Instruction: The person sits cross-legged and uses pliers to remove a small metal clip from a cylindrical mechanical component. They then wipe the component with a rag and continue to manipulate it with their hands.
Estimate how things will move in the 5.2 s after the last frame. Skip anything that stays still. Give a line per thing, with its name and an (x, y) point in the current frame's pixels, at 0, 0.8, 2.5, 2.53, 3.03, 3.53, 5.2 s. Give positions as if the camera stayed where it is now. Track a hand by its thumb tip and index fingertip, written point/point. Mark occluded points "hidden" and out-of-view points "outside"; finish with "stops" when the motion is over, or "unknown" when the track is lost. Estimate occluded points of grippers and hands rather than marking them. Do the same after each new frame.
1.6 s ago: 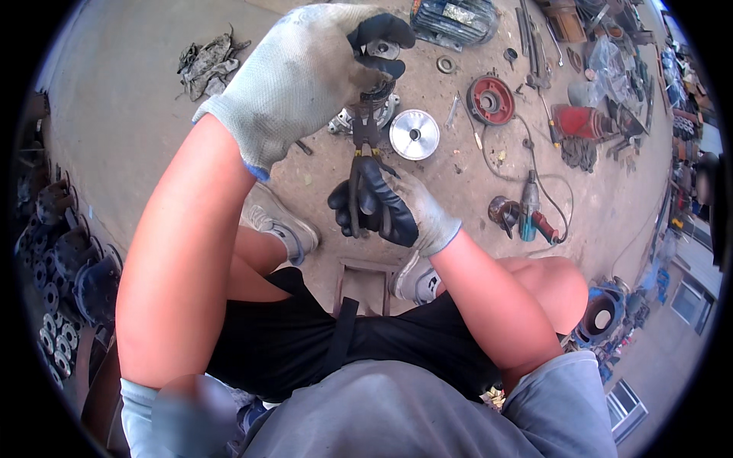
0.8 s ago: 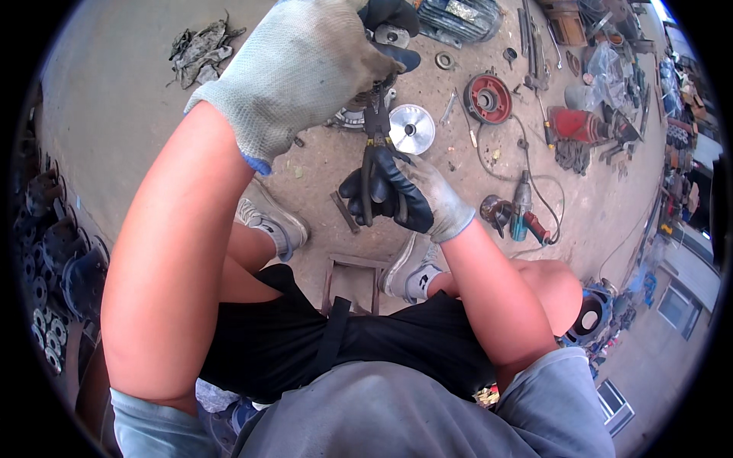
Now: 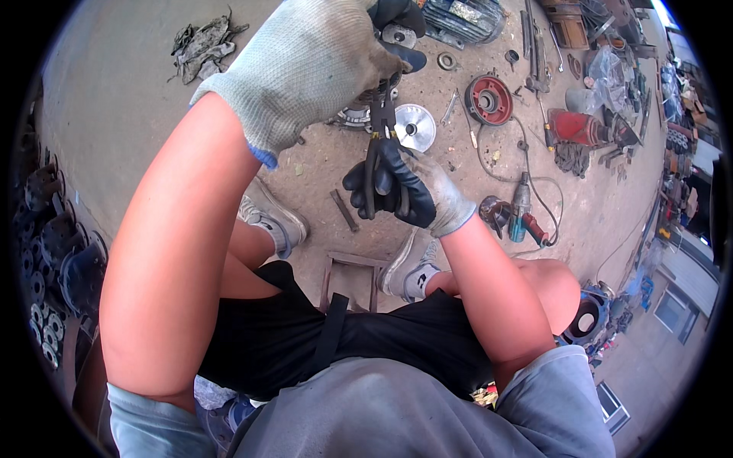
circlip pliers with dark and yellow handles: (381, 137) (378, 135) (356, 140) (356, 140) (357, 140) (358, 140) (335, 178)
cylindrical motor rotor with steel shaft: (383, 74) (381, 75) (367, 77) stops
left hand: (416, 67)/(412, 36) (414, 62)/(410, 37) (360, 57)/(421, 30) (361, 58)/(422, 30) (359, 58)/(423, 31) (353, 56)/(419, 28) (321, 20)/(347, 29)
right hand: (395, 138)/(376, 177) (388, 138)/(365, 158) (370, 133)/(341, 162) (370, 134)/(341, 162) (371, 133)/(344, 163) (368, 141)/(343, 165) (387, 225)/(328, 220)

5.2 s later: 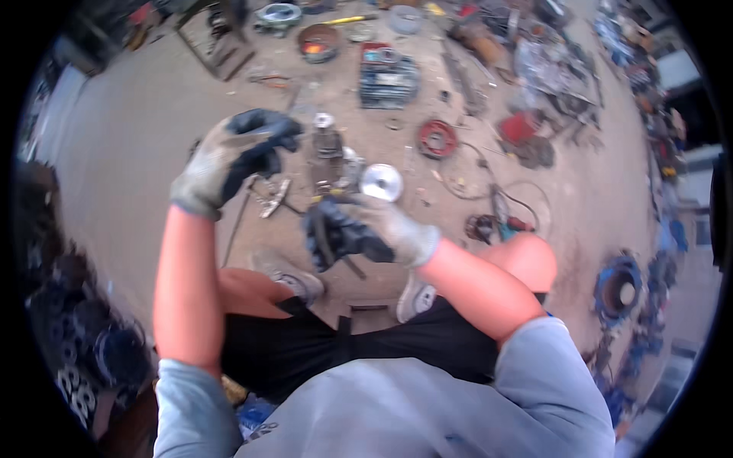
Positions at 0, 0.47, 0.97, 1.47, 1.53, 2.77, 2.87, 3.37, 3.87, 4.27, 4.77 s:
circlip pliers with dark and yellow handles: (325, 206) (316, 233) (360, 259) (368, 240) (373, 237) (375, 120) stops
small metal retaining clip: hidden (302, 175) (345, 216) (353, 209) (355, 202) hidden hidden hidden hidden hidden (416, 191)
dirty grey rag: (221, 154) (221, 154) (221, 154) (221, 154) (221, 154) (221, 154) (220, 157) (208, 153) (302, 237) (380, 221) (445, 188)
left hand: (293, 125)/(304, 126) (291, 171)/(290, 175) (334, 218)/(331, 223) (340, 217)/(338, 221) (338, 211)/(339, 216) (220, 184)/(221, 190) (214, 164)/(213, 166) (196, 163)/(200, 163) (256, 255)/(264, 248) (373, 262)/(382, 245) (405, 208)/(408, 183)
right hand: (343, 202)/(318, 212) (336, 254)/(307, 261) (369, 299)/(339, 289) (389, 262)/(371, 242) (390, 259)/(371, 241) (403, 169)/(410, 153) (401, 190)/(401, 175) (342, 244)/(339, 221) (308, 253)/(282, 210) (393, 227)/(384, 180) (485, 179)/(456, 158)

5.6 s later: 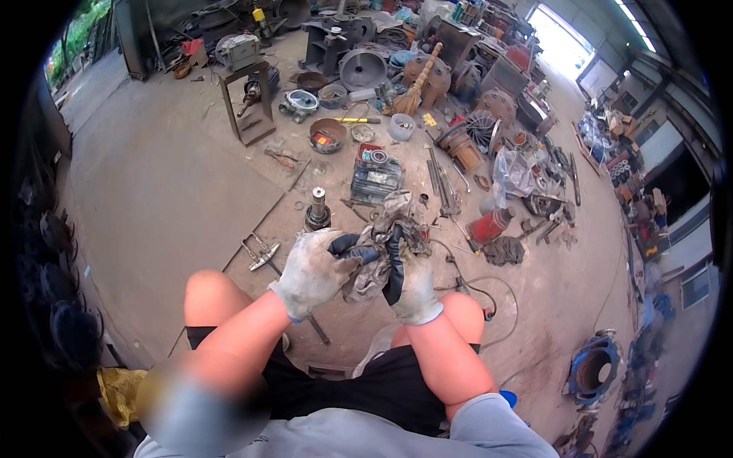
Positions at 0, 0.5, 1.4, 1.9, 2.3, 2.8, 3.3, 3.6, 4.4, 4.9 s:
small metal retaining clip: hidden hidden hidden hidden hidden hidden (351, 236) (341, 239) (321, 232) hidden
dirty grey rag: (386, 248) (394, 235) (376, 253) (368, 249) (364, 251) (352, 270) (356, 279) (349, 284) (335, 263) (304, 322)
left hand: (354, 260)/(359, 246) (367, 251)/(362, 207) (367, 246)/(363, 235) (349, 251)/(349, 230) (343, 243)/(341, 233) (330, 241)/(329, 221) (349, 249)/(350, 228) (332, 252)/(342, 241) (317, 242)/(319, 232) (296, 301)/(304, 288)
right hand: (395, 238)/(381, 226) (399, 240)/(388, 219) (389, 245)/(384, 227) (391, 245)/(373, 227) (405, 242)/(396, 223) (367, 250)/(364, 230) (371, 251)/(369, 231) (375, 252)/(368, 236) (393, 244)/(400, 223) (325, 287)/(326, 279)

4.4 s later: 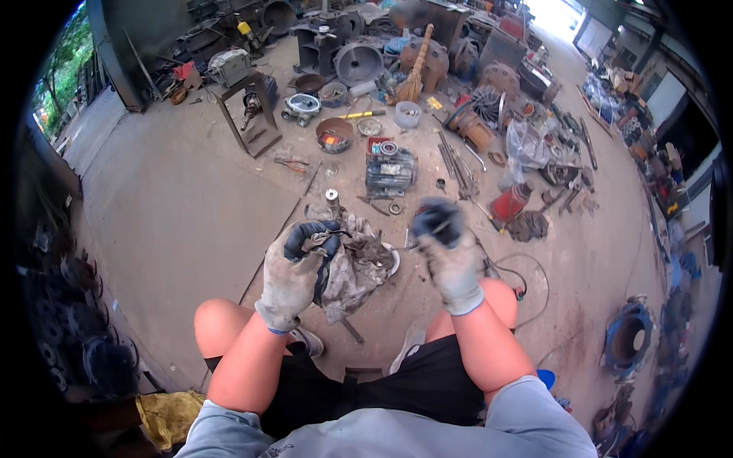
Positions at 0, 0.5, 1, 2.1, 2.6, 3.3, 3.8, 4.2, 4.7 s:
dirty grey rag: (355, 266) (331, 327) (327, 328) (225, 257) (346, 298) (354, 211) (358, 220) (376, 241) (356, 225)
left hand: (335, 247)/(335, 236) (323, 306)/(329, 293) (309, 309)/(310, 293) (208, 233)/(212, 220) (330, 280)/(329, 259) (341, 241)/(340, 216) (344, 237)/(344, 217) (351, 239)/(348, 214) (338, 238)/(325, 216)
right hand: (413, 238)/(417, 215) (350, 290)/(351, 280) (350, 288)/(348, 285) (283, 242)/(264, 250) (356, 278)/(347, 270) (343, 213)/(342, 207) (346, 223)/(355, 213) (366, 237)/(369, 227) (346, 229)/(347, 222)

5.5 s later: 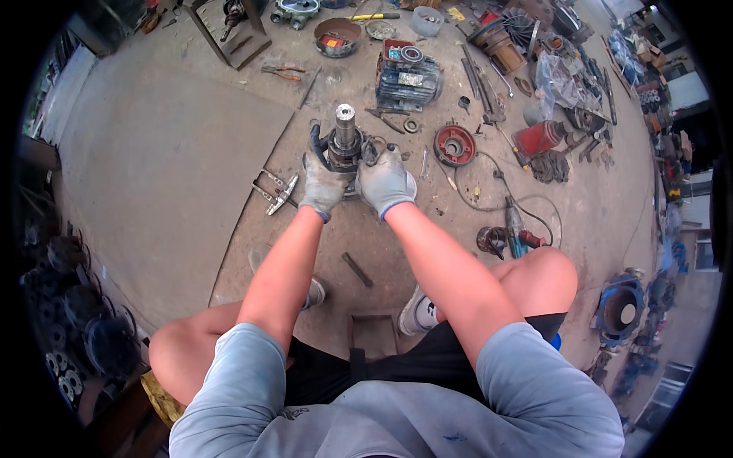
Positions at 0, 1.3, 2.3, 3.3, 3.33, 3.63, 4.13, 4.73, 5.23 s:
dirty grey rag: (371, 155) (371, 164) (360, 200) (346, 222) (344, 221) (397, 231) (473, 240) (408, 252) (402, 250)
left hand: (362, 164)/(323, 129) (352, 166)/(330, 120) (337, 168)/(316, 130) (266, 196)/(290, 185) (263, 197)/(284, 184) (260, 216)/(237, 192) (419, 285)/(405, 214) (390, 225)/(401, 199) (368, 273)/(365, 237)
right hand: (365, 160)/(373, 149) (362, 165)/(369, 159) (363, 185)/(362, 174) (432, 189)/(417, 188) (436, 188)/(421, 187) (474, 180)/(457, 165) (530, 178)/(493, 172) (452, 235)/(492, 150) (446, 236)/(431, 219)

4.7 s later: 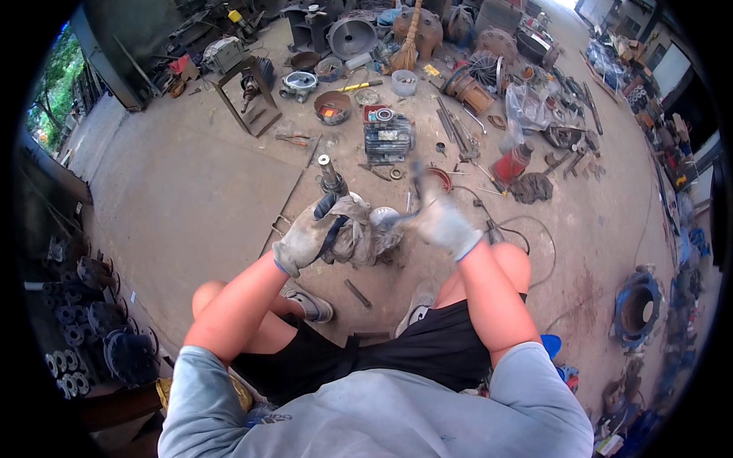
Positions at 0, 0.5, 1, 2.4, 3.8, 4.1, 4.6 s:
dirty grey rag: (361, 232) (366, 241) (346, 247) (309, 194) (364, 234) (352, 234) (351, 230)
left hand: (345, 213)/(355, 201) (340, 252)/(342, 235) (342, 248)/(345, 241) (309, 180)/(302, 175) (326, 200)/(347, 211) (327, 233)/(334, 223) (331, 230)/(336, 224)
right hand: (395, 224)/(419, 166) (396, 229)/(387, 221) (357, 273)/(349, 227) (365, 179)/(371, 182) (338, 214)/(337, 218) (339, 210)/(339, 218) (344, 195)/(342, 200)

